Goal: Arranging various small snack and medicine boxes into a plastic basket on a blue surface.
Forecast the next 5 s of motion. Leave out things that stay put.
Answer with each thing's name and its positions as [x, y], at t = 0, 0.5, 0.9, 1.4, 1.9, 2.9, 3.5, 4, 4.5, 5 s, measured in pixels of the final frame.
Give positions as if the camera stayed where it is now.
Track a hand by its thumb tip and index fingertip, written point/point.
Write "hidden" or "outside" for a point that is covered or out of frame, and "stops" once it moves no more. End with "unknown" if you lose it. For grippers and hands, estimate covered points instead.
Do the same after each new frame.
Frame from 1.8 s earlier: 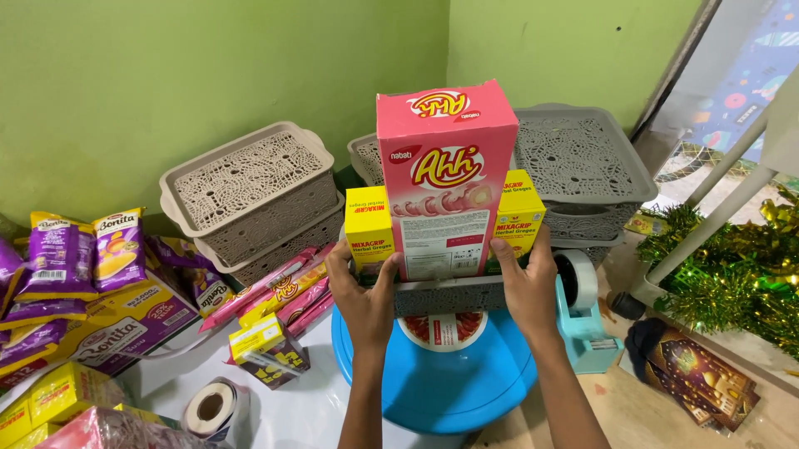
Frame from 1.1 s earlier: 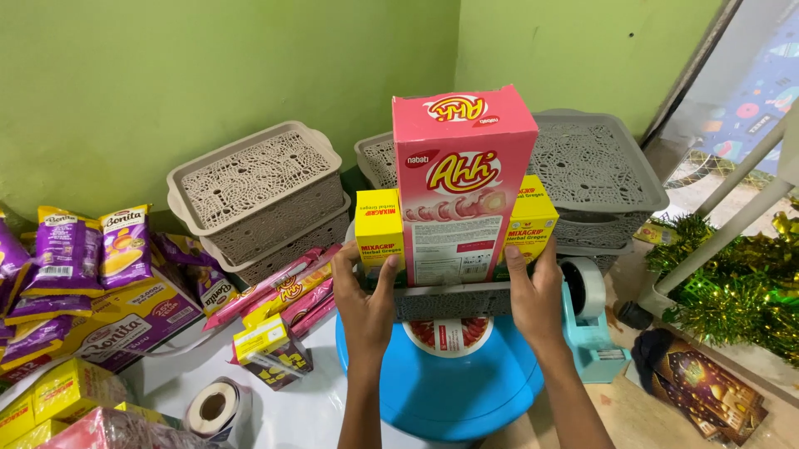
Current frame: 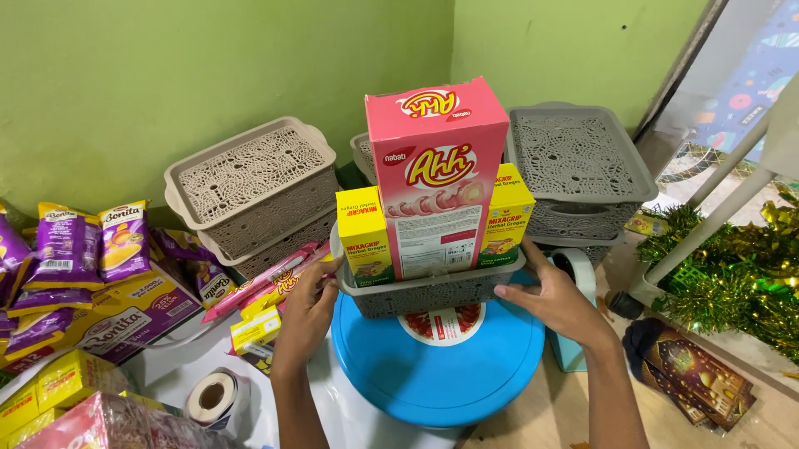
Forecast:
grey lidded plastic basket: [432, 287] [430, 287] [429, 285] [427, 281] [461, 267] [446, 296] [439, 302] stops
pink Ahh' snack box: [437, 183] [434, 186] [410, 183] [394, 186] [403, 172] [410, 178] [421, 174] stops
yellow Mixagrip medicine box: [365, 237] [361, 234] [351, 218] [337, 210] [365, 164] [479, 190] [490, 207] stops
yellow Mixagrip medicine box: [507, 217] [505, 225] [488, 236] [466, 251] [439, 264] [358, 244] [353, 223] stops
left hand: [335, 282]/[341, 259] [350, 294]/[342, 257] [360, 278]/[329, 245] [353, 268]/[315, 244] [363, 281]/[343, 252] [358, 304]/[305, 246] [360, 272]/[337, 245] [348, 277]/[342, 252] [347, 281]/[344, 251] [332, 284]/[328, 246]
right hand: [490, 291]/[515, 230] [512, 309]/[526, 245] [541, 271]/[548, 225] [506, 296]/[504, 251] [561, 296]/[549, 281] [523, 309]/[542, 238] [522, 267]/[529, 225] [490, 269]/[504, 225] [491, 276]/[505, 224] [552, 268]/[529, 224]

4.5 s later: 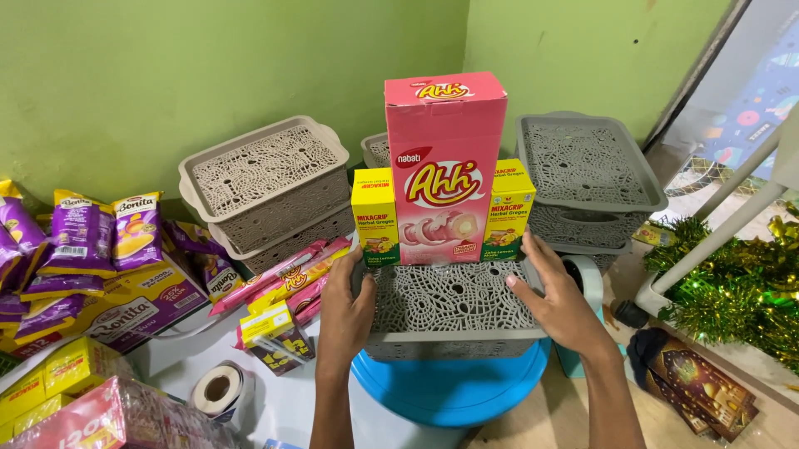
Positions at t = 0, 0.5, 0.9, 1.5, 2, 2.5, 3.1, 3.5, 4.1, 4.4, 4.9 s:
strip of clear tape: hidden hidden hidden hidden hidden [602, 348] [608, 350] [606, 351] [605, 354] [605, 363] [619, 381]
left hand: [366, 279]/[362, 249] [353, 281]/[348, 243] [512, 340]/[515, 349] [605, 388]/[605, 378] [607, 373]/[592, 303] [606, 359]/[599, 278] [611, 364]/[599, 287] [599, 364]/[599, 290] [598, 364]/[600, 293] [599, 364]/[597, 290] [623, 402]/[616, 386]
right hand: [510, 280]/[525, 229] [570, 275]/[549, 230] [609, 309]/[609, 334] [601, 331]/[599, 346] [602, 335]/[610, 312] [616, 353]/[630, 335] [617, 362]/[630, 359] [614, 364]/[627, 364] [610, 364]/[631, 366] [609, 374]/[626, 377] [616, 389]/[632, 391]

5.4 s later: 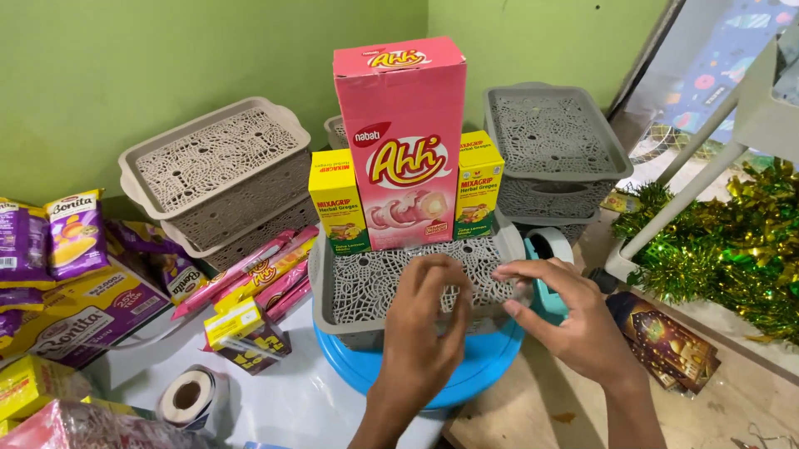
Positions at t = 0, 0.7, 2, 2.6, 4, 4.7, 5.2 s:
strip of clear tape: [484, 274] [461, 238] [467, 212] [464, 213] [463, 217] stops
left hand: [467, 292]/[466, 284] [421, 264]/[421, 250] [443, 217]/[447, 209] [446, 209]/[451, 200] [450, 220]/[449, 213] [451, 221]/[447, 216] [452, 226]/[438, 205]
right hand: [505, 302]/[496, 274] [499, 232]/[516, 200] [480, 211]/[505, 179] [473, 219]/[531, 157] [481, 219]/[531, 169] [461, 222]/[526, 168] [476, 232]/[527, 165]

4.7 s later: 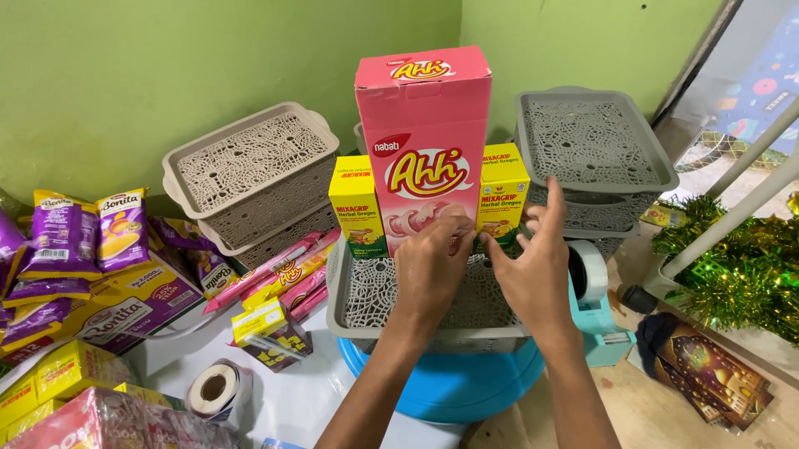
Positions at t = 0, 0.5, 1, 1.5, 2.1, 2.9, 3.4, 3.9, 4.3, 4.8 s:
left hand: [474, 234]/[470, 228] [475, 239]/[461, 217] [473, 232]/[458, 213] [480, 235]/[468, 216] [476, 234]/[463, 216] [473, 229]/[463, 207] [448, 219]/[452, 216] [457, 260]/[472, 241] [454, 259]/[473, 225] [454, 258]/[475, 225]
right hand: [483, 236]/[555, 181] [499, 247]/[556, 179] [499, 248]/[554, 179] [500, 248]/[555, 180] [497, 245]/[553, 184] [482, 221]/[551, 175] stops

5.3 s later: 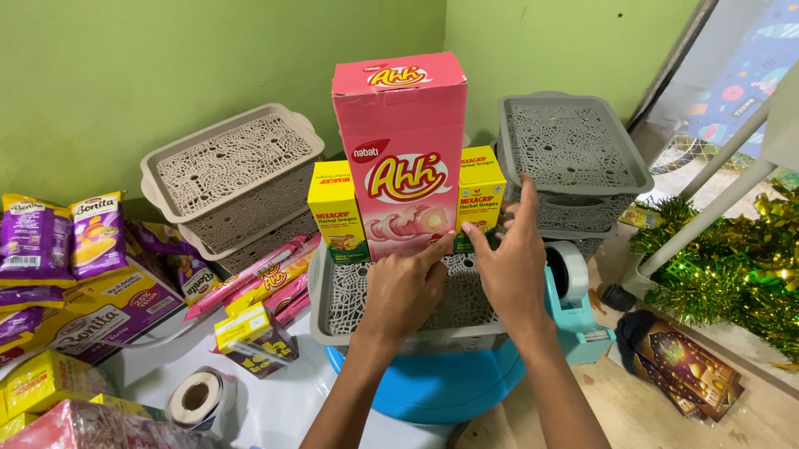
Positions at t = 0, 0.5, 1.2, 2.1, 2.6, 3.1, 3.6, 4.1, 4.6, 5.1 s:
left hand: [437, 265]/[458, 240] [435, 262]/[441, 262] [444, 250]/[453, 246] [440, 254]/[452, 218] [443, 255]/[453, 225] [439, 255]/[454, 220] [439, 254]/[452, 221] [439, 256]/[460, 228] [426, 254]/[444, 230] [438, 257]/[454, 220]
right hand: [467, 221]/[530, 179] [454, 230]/[519, 173] [454, 228]/[518, 172] [449, 227]/[514, 173] [456, 230]/[517, 177] [455, 229]/[516, 178] [455, 231]/[514, 178] [457, 222]/[518, 175] [446, 233]/[515, 176] [449, 231]/[516, 172]

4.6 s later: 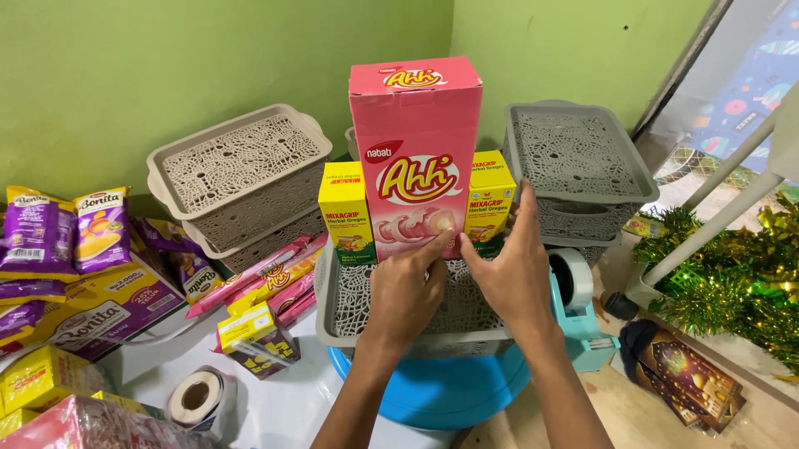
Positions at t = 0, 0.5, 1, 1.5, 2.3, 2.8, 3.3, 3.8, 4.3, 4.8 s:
left hand: [435, 257]/[454, 233] [447, 260]/[464, 223] [468, 266]/[475, 253] [595, 403]/[598, 344] [592, 359]/[585, 293] [591, 357]/[586, 288] [591, 359]/[585, 284] [593, 358]/[585, 288] stops
right hand: [455, 237]/[526, 181] [459, 234]/[527, 177] [455, 240]/[523, 186] [619, 289]/[613, 286] [593, 319]/[595, 334] [599, 328]/[623, 296] [608, 346]/[622, 332] [606, 352]/[621, 347] [607, 358]/[629, 360] [603, 359]/[628, 366]

